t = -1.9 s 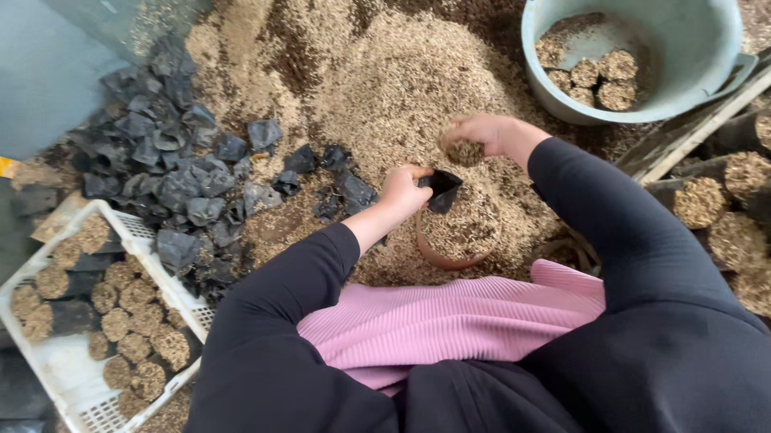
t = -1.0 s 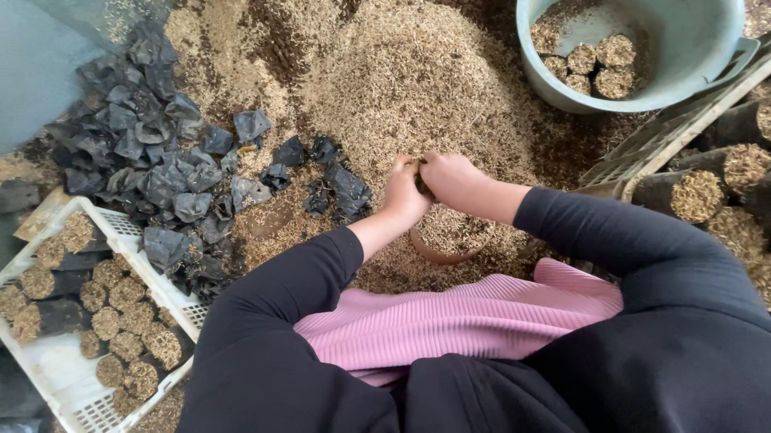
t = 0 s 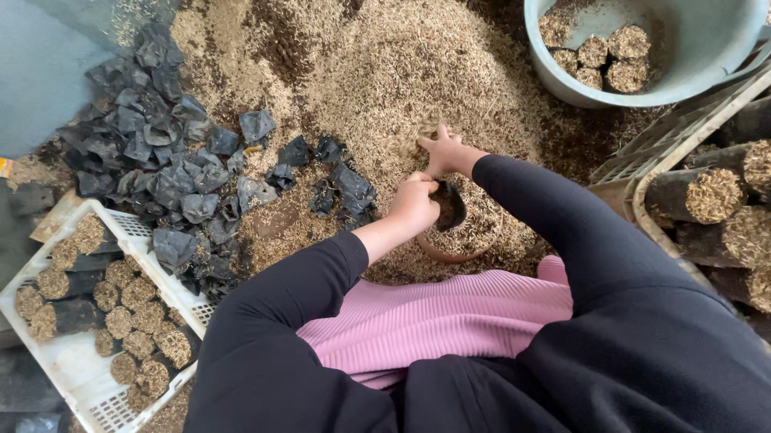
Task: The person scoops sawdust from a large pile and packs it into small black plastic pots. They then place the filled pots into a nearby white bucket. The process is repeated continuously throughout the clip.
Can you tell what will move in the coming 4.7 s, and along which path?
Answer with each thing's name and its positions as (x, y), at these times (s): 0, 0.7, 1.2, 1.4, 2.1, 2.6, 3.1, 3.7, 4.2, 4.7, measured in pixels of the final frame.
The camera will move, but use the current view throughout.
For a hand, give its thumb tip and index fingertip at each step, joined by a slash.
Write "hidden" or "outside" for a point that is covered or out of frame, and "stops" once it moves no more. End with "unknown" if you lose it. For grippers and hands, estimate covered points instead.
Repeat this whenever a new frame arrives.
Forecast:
small black plastic pot: (447, 206) (438, 185) (437, 193) stops
left hand: (429, 203)/(438, 185) (441, 193)/(440, 186) (428, 194)/(429, 181) (421, 188)/(428, 185) (424, 187)/(426, 177) (422, 189)/(431, 177) (428, 192)/(434, 180) (427, 195)/(427, 185) (420, 196)/(425, 180) (419, 194)/(429, 168)
right hand: (421, 174)/(424, 138) (452, 185)/(443, 160) (458, 181)/(448, 188) (440, 139)/(438, 133) (444, 174)/(435, 155) (457, 189)/(455, 192) (425, 167)/(425, 142) (445, 184)/(431, 171) (448, 198)/(441, 195) (458, 254)/(444, 227)

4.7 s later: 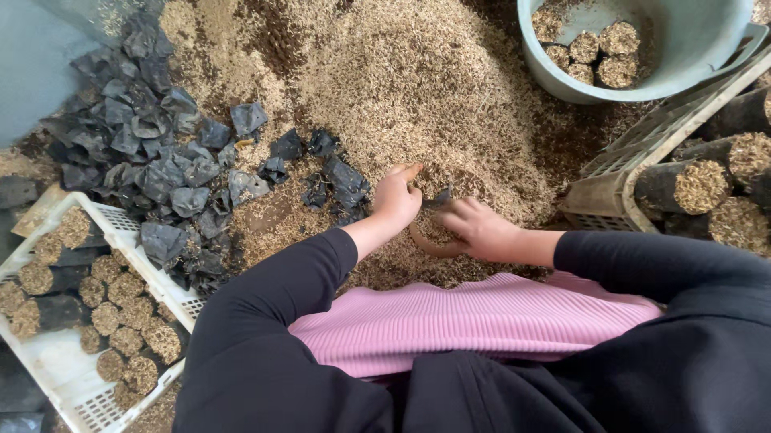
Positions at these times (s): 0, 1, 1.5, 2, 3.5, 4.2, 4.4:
left hand: (413, 188)/(423, 162) (415, 194)/(425, 173) (438, 212)/(438, 194) (418, 183)/(407, 173) (433, 208)/(432, 203) (431, 172)/(428, 167) (437, 178)/(442, 165)
right hand: (451, 248)/(437, 221) (445, 202)/(436, 196) (411, 162)/(408, 132) (439, 176)/(422, 163) (438, 197)/(429, 185) (470, 149)/(458, 151) (441, 157)/(439, 139)

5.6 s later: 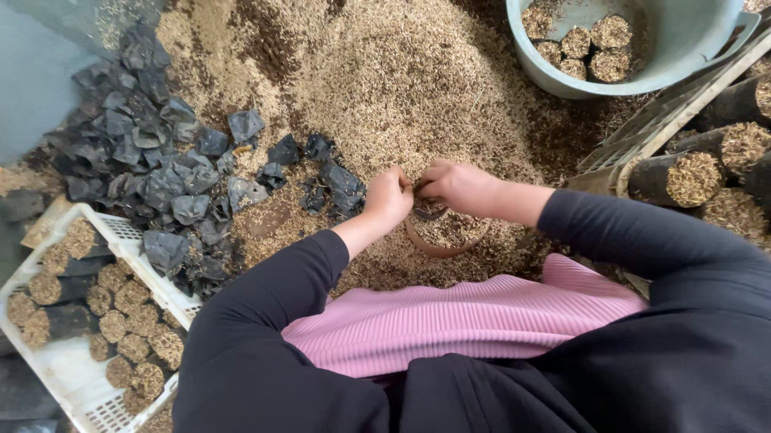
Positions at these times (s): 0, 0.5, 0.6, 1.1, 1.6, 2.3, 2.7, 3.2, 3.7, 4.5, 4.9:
left hand: (407, 189)/(406, 191) (407, 193)/(407, 193) (407, 191)/(407, 192) (413, 196)/(408, 200) (413, 201)/(422, 216) (418, 202)/(402, 212) (420, 203)/(424, 213) (418, 211)/(418, 225) (413, 201)/(409, 219) (406, 199)/(406, 213) (406, 198)/(409, 211)
right hand: (433, 206)/(421, 202) (432, 203)/(419, 201) (430, 199)/(419, 195) (435, 189)/(423, 181) (431, 212)/(428, 209) (435, 164)/(427, 159) (428, 195)/(421, 194) (427, 197)/(420, 197) (434, 161)/(427, 152) (424, 192)/(414, 197) (427, 210)/(418, 210)

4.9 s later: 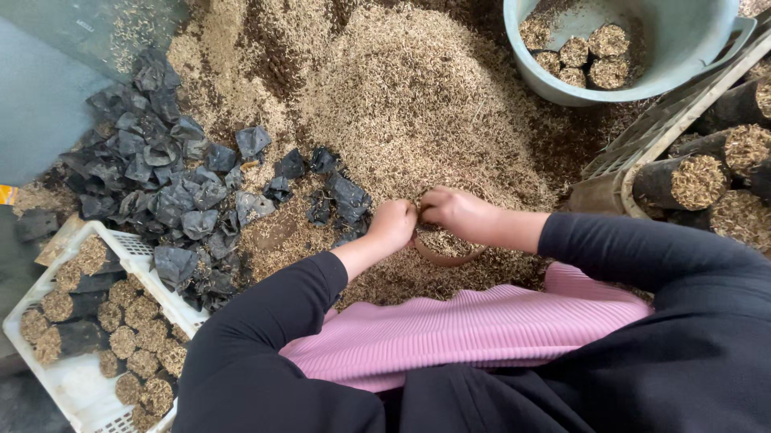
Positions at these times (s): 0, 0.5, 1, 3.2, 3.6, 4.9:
small black plastic pot: (428, 219) (432, 212) (428, 212) hidden hidden (568, 22)
small black plastic pot: (348, 197) (348, 197) (348, 197) (348, 197) (353, 200) (382, 149)
left hand: (411, 208)/(415, 221) (415, 205)/(414, 218) (417, 200)/(413, 208) (349, 252)/(352, 253) (363, 227)/(356, 198) (369, 169)/(365, 152)
right hand: (432, 220)/(423, 220) (441, 194)/(422, 198) (445, 217)/(435, 219) unknown

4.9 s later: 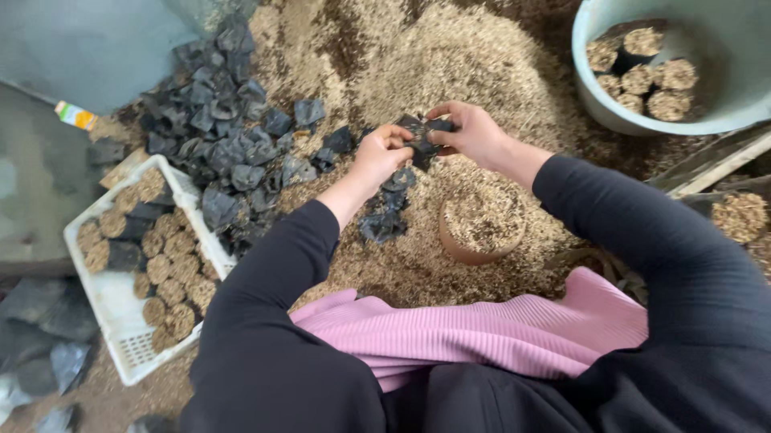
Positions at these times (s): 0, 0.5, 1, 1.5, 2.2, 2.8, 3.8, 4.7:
small black plastic pot: (430, 135) (448, 131) (432, 145) (445, 141) (444, 146) hidden (456, 183) (473, 195)
crumpled black plastic pot: (410, 132) (383, 137) hidden hidden hidden hidden (398, 155) (398, 155)
left hand: (412, 155)/(411, 138) (385, 141)/(389, 124) (434, 161)/(427, 153) (445, 144)/(440, 144) (439, 141)/(433, 132) (424, 154)/(430, 136) (446, 196)/(446, 181) (475, 191)/(475, 193)
right hand: (433, 138)/(431, 121) (466, 133)/(455, 123) (451, 155)/(442, 142) (447, 155)/(453, 154) (449, 147)/(457, 135) (435, 148)/(435, 131) (470, 169)/(466, 160) (486, 197)/(480, 176)

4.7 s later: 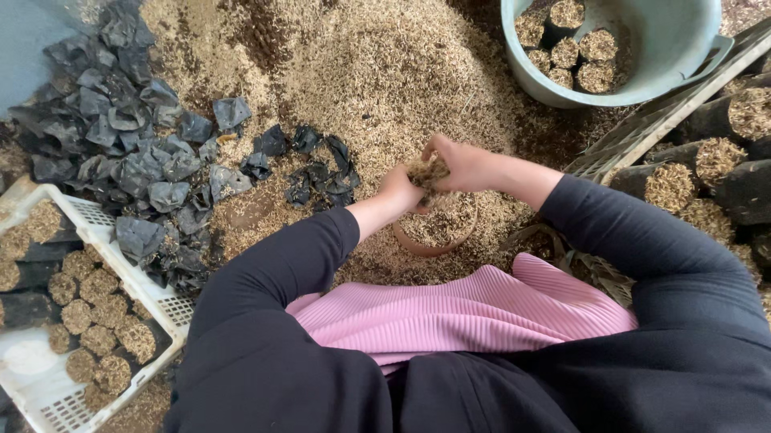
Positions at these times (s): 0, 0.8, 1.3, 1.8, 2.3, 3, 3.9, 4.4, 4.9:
left hand: (424, 182)/(424, 183) (402, 180)/(405, 167) (406, 185)/(418, 175) (399, 183)/(403, 176) (409, 171)/(410, 167) (406, 188)/(401, 183) (405, 198)/(413, 198) (413, 198)/(425, 179) (411, 201)/(411, 187)
right hand: (436, 188)/(428, 166) (432, 187)/(426, 187) (410, 166)/(411, 144) (423, 162)/(415, 156) (420, 164)/(419, 151) (437, 199)/(439, 196) (425, 141)/(425, 141) (395, 177)/(390, 144) (419, 184)/(408, 164)

